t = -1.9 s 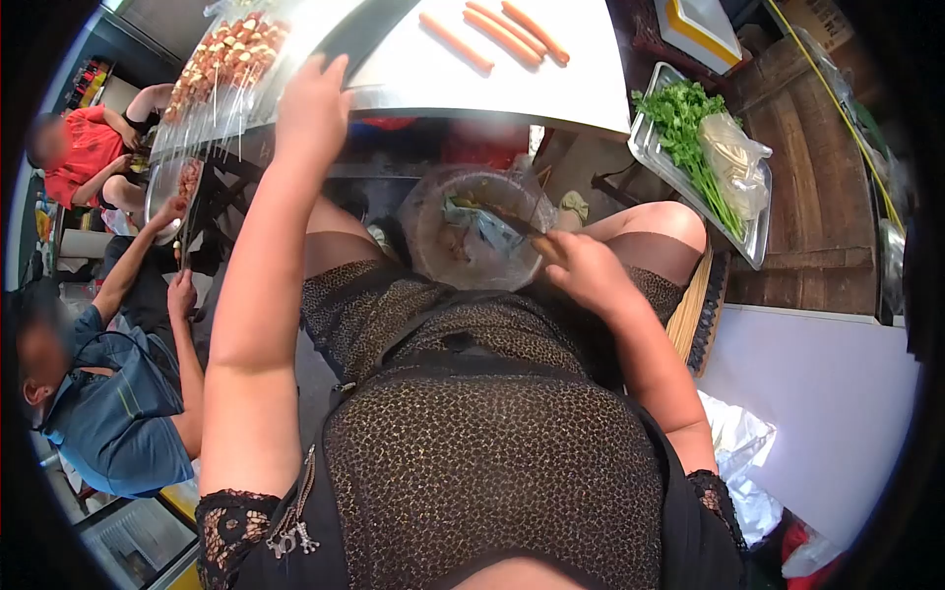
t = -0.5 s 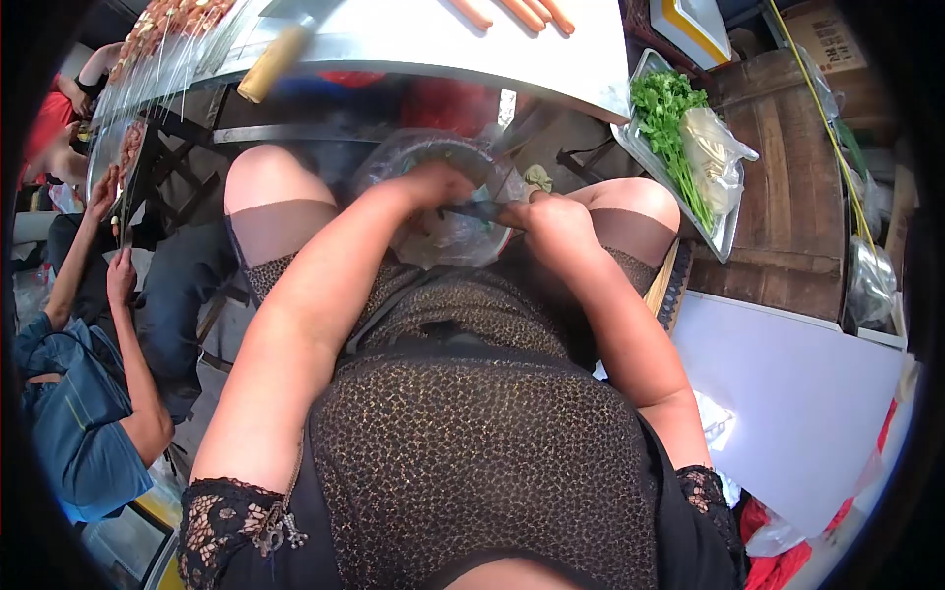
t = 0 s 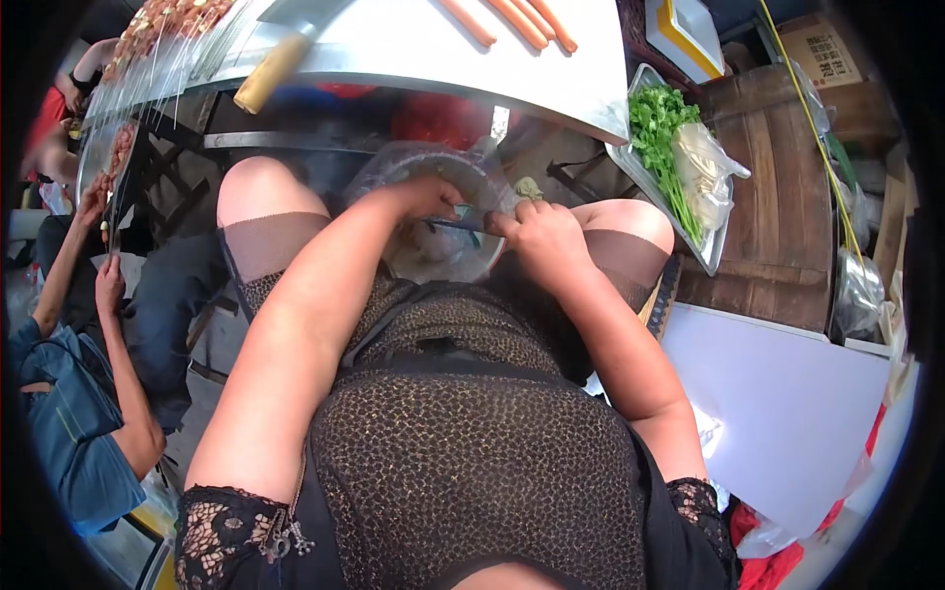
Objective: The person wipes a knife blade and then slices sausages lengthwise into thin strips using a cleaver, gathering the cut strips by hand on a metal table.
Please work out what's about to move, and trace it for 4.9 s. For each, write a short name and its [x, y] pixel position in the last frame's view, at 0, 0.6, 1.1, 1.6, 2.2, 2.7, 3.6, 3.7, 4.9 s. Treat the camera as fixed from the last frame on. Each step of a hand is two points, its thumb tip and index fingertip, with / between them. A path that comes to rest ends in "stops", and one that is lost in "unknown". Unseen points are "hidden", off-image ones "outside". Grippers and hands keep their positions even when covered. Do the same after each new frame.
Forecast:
small pointed knife with brown handle: [484, 223] [492, 219] [523, 244] [489, 219] [483, 210] [488, 212] [567, 226] [569, 233] [557, 284]
light blue wiping cloth: [455, 218] [449, 229] [455, 200] [462, 196] [462, 196] [457, 199] [460, 219] stops
left hand: [453, 222]/[462, 211] [441, 223]/[452, 213] [444, 197]/[450, 186] [455, 201]/[459, 192] [451, 210]/[459, 203] [447, 214]/[458, 198] [446, 196]/[460, 175] [459, 166]/[466, 163] [456, 226]/[434, 230]
right hand: [517, 236]/[507, 223] [539, 236]/[526, 219] [575, 256]/[554, 237] [523, 228]/[506, 219] [525, 222]/[509, 208] [535, 219]/[516, 208] [619, 249]/[605, 229] [616, 260]/[603, 235] [600, 289]/[586, 264]

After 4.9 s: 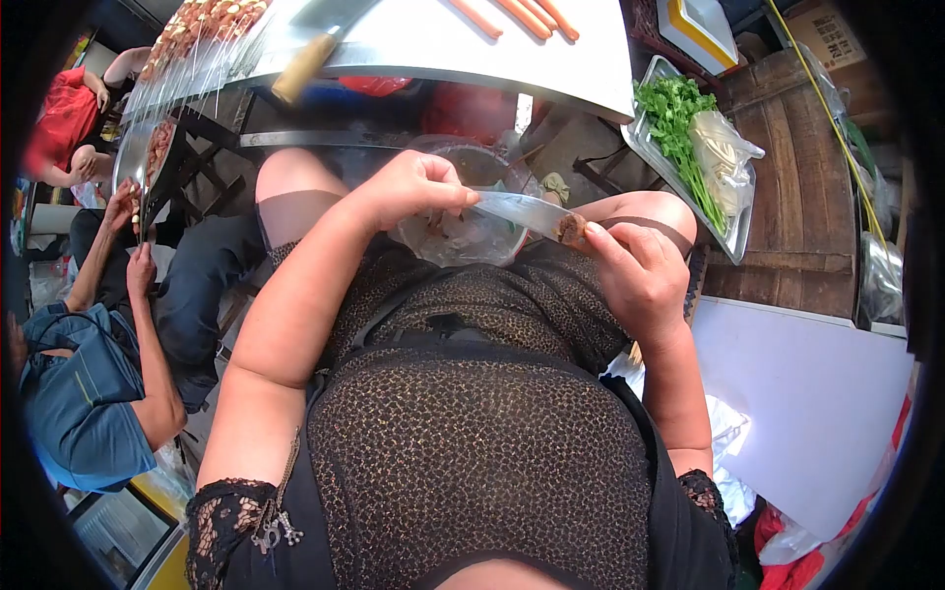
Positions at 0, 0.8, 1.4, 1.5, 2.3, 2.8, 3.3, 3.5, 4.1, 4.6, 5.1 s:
cleaver with wooden handle: [334, 18] [334, 18] [334, 18] [334, 18] [334, 18] outside outside outside hidden outside outside
small pointed knife with brown handle: [552, 223] [575, 194] [556, 189] [555, 183] outside outside stops
left hand: [472, 199]/[453, 204] [473, 194]/[478, 180] [464, 210]/[470, 202] [463, 210]/[467, 203] [455, 171]/[460, 172] [337, 69]/[308, 34] [364, 46]/[332, 16] [482, 74]/[469, 9] [603, 137]/[590, 91] [421, 3]/outside [430, 8]/outside
right hand: [612, 256]/[594, 227] [624, 249]/[617, 211] [603, 240]/[601, 202] [590, 242]/[595, 207] [635, 32]/[640, 8] outside [477, 38]/outside outside outside outside outside

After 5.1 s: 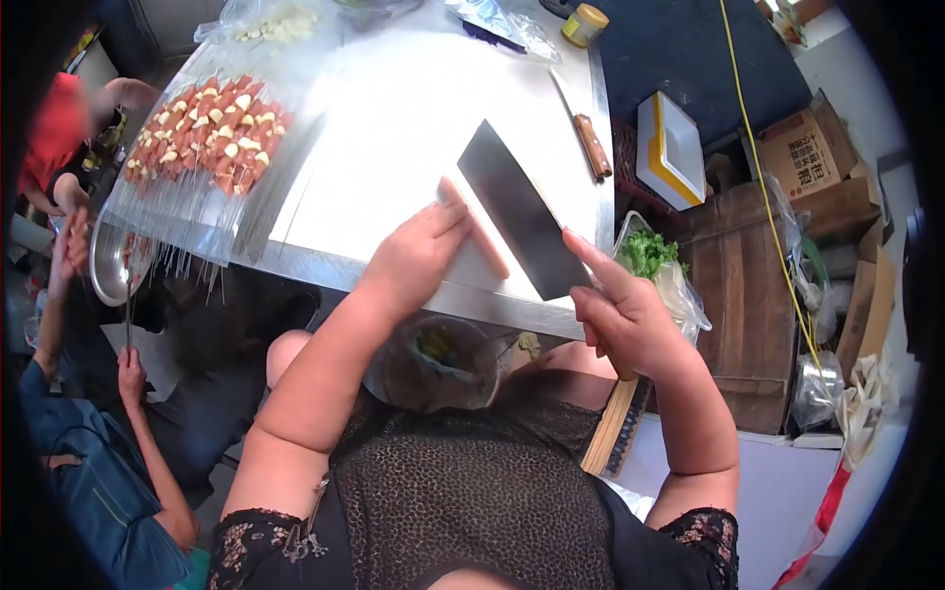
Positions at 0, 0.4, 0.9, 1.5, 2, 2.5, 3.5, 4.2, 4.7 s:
cleaver with wooden handle: [532, 224] [521, 225] [517, 221] [516, 215] [518, 211] [517, 214] [511, 226] stops
left hand: [449, 240]/[467, 216] [452, 241]/[467, 216] [447, 238]/[466, 214] [447, 240]/[465, 216] [448, 242]/[461, 217] [457, 239]/[471, 218] [458, 246]/[478, 228] [472, 289]/[498, 271] [471, 292]/[500, 273]
right hand: [576, 297]/[564, 236] [566, 297]/[553, 236] [557, 290]/[544, 228] [561, 265]/[539, 209] [562, 244]/[534, 192] [556, 257]/[533, 204] [549, 280]/[527, 222] [541, 285]/[526, 221] [533, 290]/[524, 230]

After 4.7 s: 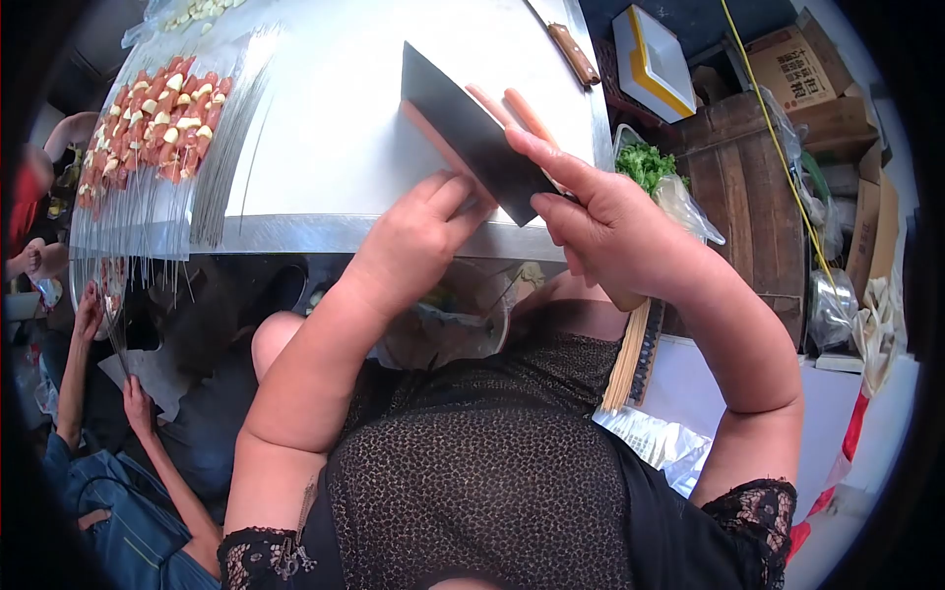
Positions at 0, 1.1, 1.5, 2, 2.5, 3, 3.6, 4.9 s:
cleaver with wooden handle: [490, 147] [559, 181] [593, 184] [585, 211] [648, 272] [622, 232] [522, 158] [497, 164]
pink sausage: [447, 155] [488, 146] [528, 141] [513, 146] [506, 185] [442, 162] [448, 164] [452, 166]
flat sausage strip: hidden [452, 142] [436, 74] [411, 76] [411, 76] [413, 73] [417, 80] [417, 80]
left hand: [461, 226]/[492, 198] [440, 142]/[446, 144] [415, 84]/[407, 74] [537, 215]/[522, 200] [497, 214]/[504, 182] [356, 120]/[357, 104] [421, 195]/[426, 163] [405, 180]/[412, 150]
right hand: [537, 211]/[513, 141] [587, 244]/[562, 224] [615, 245]/[605, 240] [592, 294]/[576, 261] [638, 351]/[638, 313] [630, 326]/[628, 277] [587, 213]/[565, 185] [566, 220]/[547, 188]

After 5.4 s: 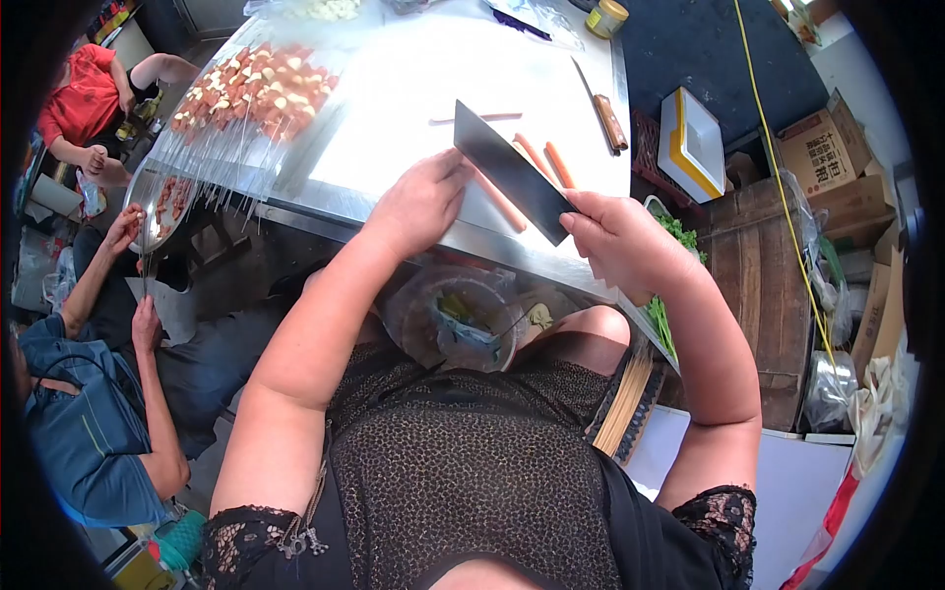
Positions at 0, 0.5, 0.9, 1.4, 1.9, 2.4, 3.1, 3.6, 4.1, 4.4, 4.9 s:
cleaver with wooden handle: [526, 183] [523, 181] [522, 184] [521, 189] [522, 192] [591, 163] [574, 213] [616, 304] [542, 183] [497, 168] [503, 176]
pink sausage: [495, 193] [496, 197] [496, 197] [496, 197] [496, 197] [505, 205] [517, 218] [488, 214] [464, 189] stops
left hand: [458, 187]/[470, 166] [460, 190]/[475, 170] [474, 210]/[480, 181] [475, 213]/[484, 179] [474, 211]/[485, 179] [479, 198]/[487, 169] [526, 184]/[530, 187] [462, 199]/[464, 189] [436, 201]/[444, 189] [435, 200]/[440, 186] [431, 192]/[437, 173]
right hand: [566, 222]/[562, 221] [567, 205]/[579, 227] [564, 214]/[570, 232] [561, 222]/[573, 241] [557, 229]/[570, 248] [610, 207]/[602, 229] [605, 260]/[594, 282] [645, 358]/[625, 348] [590, 235]/[591, 256] [541, 203]/[553, 223] [552, 215]/[562, 234]

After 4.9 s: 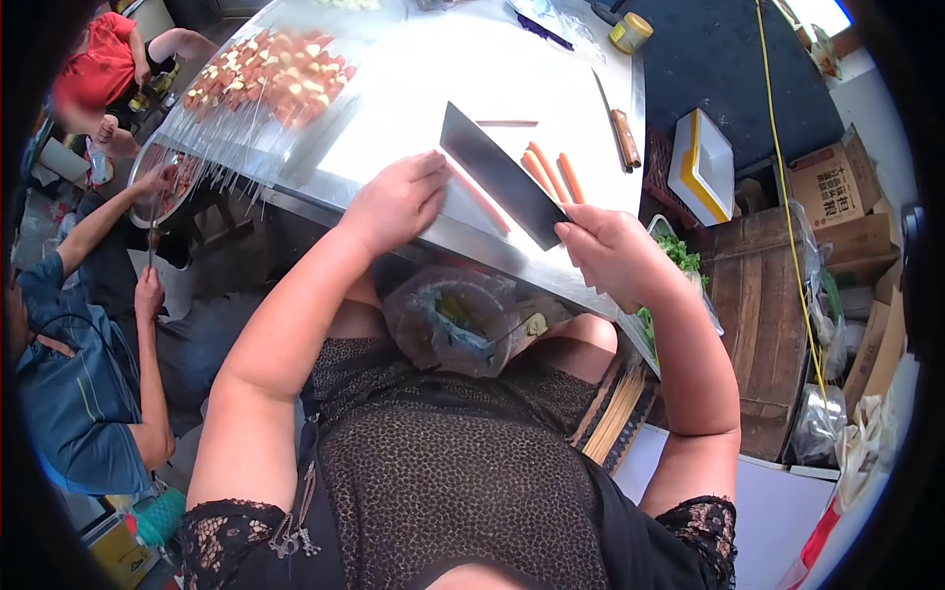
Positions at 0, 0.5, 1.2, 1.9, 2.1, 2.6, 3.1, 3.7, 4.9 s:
cleaver with wooden handle: [514, 184] [507, 185] [504, 181] [505, 185] [505, 187] [504, 189] [501, 195] [539, 213] [601, 201]
pink sausage: [475, 196] [475, 197] [478, 198] [477, 196] [478, 196] [479, 199] [461, 174] [481, 214] [570, 67]
left hand: [439, 193]/[447, 175] [437, 192]/[444, 175] [438, 193]/[446, 174] [469, 229]/[480, 205] [475, 235]/[484, 207] [475, 237]/[486, 209] [465, 219]/[476, 192] [500, 186]/[507, 184] [557, 62]/[550, 62]
right hand: [560, 229]/[568, 249] [557, 228]/[568, 250] [551, 211]/[564, 236] [548, 216]/[564, 242] [547, 220]/[554, 238] [543, 226]/[554, 250] [540, 236]/[540, 245] [577, 256]/[569, 283] [604, 262]/[580, 250]

